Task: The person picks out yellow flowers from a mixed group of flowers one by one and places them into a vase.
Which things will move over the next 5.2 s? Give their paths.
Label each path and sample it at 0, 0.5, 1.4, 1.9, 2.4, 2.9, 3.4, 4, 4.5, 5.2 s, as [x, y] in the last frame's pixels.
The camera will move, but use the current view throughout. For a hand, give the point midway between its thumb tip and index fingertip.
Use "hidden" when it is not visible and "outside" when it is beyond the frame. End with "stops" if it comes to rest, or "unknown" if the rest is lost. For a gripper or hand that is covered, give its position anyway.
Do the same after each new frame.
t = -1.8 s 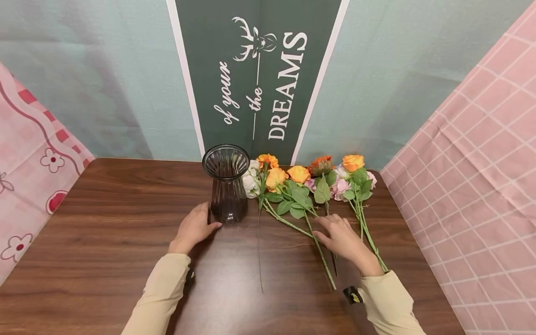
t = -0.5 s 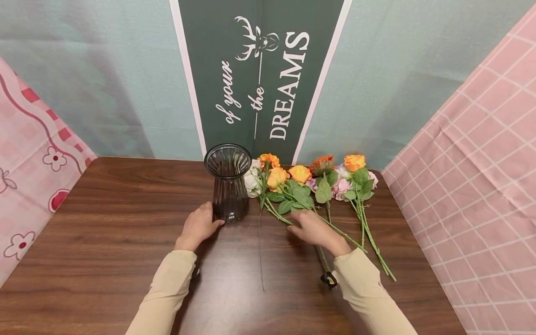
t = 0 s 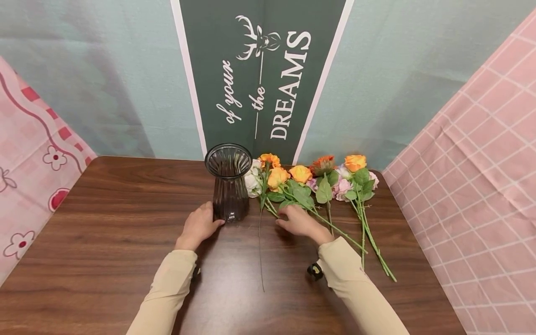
orange-yellow marigold with thin stem: [263, 200] [263, 200] [262, 200] [263, 200] [264, 198] [269, 197] [281, 194] [297, 186] [312, 177] [325, 162]
right hand: [281, 221] [271, 218] [265, 216] [265, 216] [268, 215] [271, 213] [282, 207] [297, 196] [308, 187] [321, 168]

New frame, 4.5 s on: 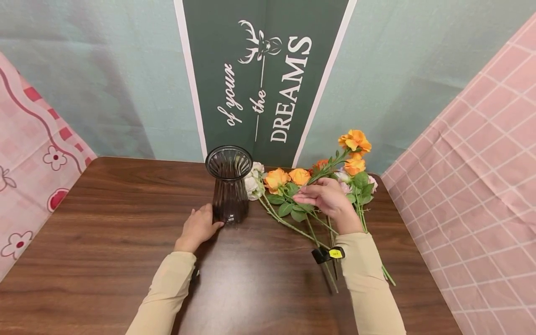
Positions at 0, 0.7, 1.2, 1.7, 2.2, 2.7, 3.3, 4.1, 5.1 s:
orange-yellow marigold with thin stem: [312, 180] [325, 164] [331, 149] [333, 133] [321, 135] [307, 139] [290, 143] [270, 148] [252, 153]
right hand: [308, 190] [321, 171] [328, 152] [329, 137] [310, 140] [295, 145] [276, 153] [260, 165] [278, 179]

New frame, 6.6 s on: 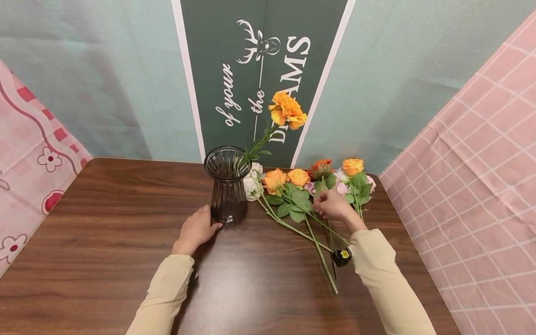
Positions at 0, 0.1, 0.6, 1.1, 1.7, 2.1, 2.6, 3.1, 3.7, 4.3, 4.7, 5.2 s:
large yellow rose with leafy stem: [299, 208] [299, 208] [299, 208] [301, 209] [301, 209] [301, 209] [302, 209] [304, 206] [310, 201] [311, 200] [314, 200] [316, 200]
right hand: [323, 209] [325, 211] [325, 217] [327, 221] [327, 221] [329, 222] [327, 221] [326, 220] [326, 220] [322, 218] [322, 219] [317, 218]

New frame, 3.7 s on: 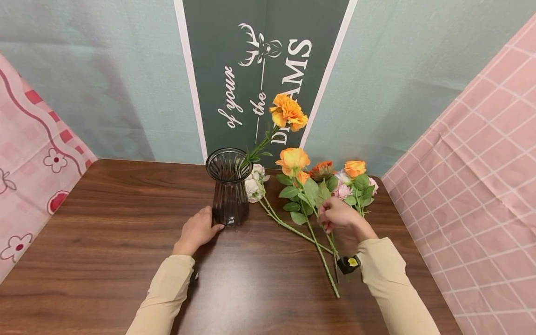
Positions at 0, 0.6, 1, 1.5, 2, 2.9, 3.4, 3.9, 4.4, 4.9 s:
large yellow rose with leafy stem: [311, 202] [311, 202] [314, 201] [317, 201] [317, 199] [320, 195] [324, 189] [329, 179] [332, 166] [332, 155]
right hand: [327, 221] [323, 219] [323, 220] [319, 219] [317, 215] [317, 210] [316, 202] [320, 189] [323, 177] [322, 163]

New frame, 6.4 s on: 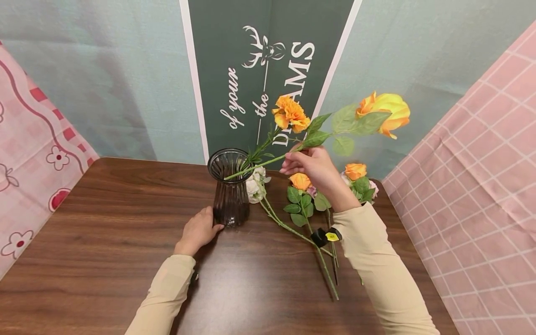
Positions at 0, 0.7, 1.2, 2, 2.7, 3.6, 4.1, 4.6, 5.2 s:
large yellow rose with leafy stem: [307, 145] [294, 146] [292, 145] [295, 141] [283, 138] [272, 145] stops
right hand: [291, 154] [278, 157] [274, 160] [281, 156] [271, 158] [262, 170] [265, 171] [274, 175] [292, 187]

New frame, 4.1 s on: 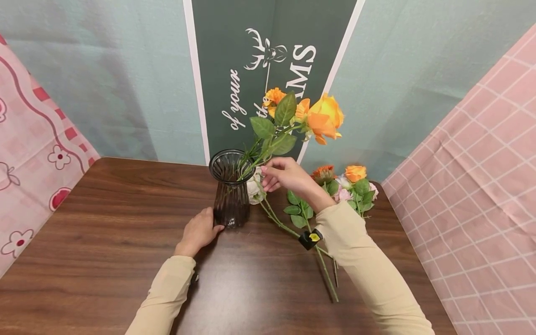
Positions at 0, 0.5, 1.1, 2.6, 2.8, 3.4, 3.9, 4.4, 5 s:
right hand: [266, 173] [274, 176] [293, 189] [320, 237] [321, 238] [321, 238] [321, 238] [320, 237] [317, 234]

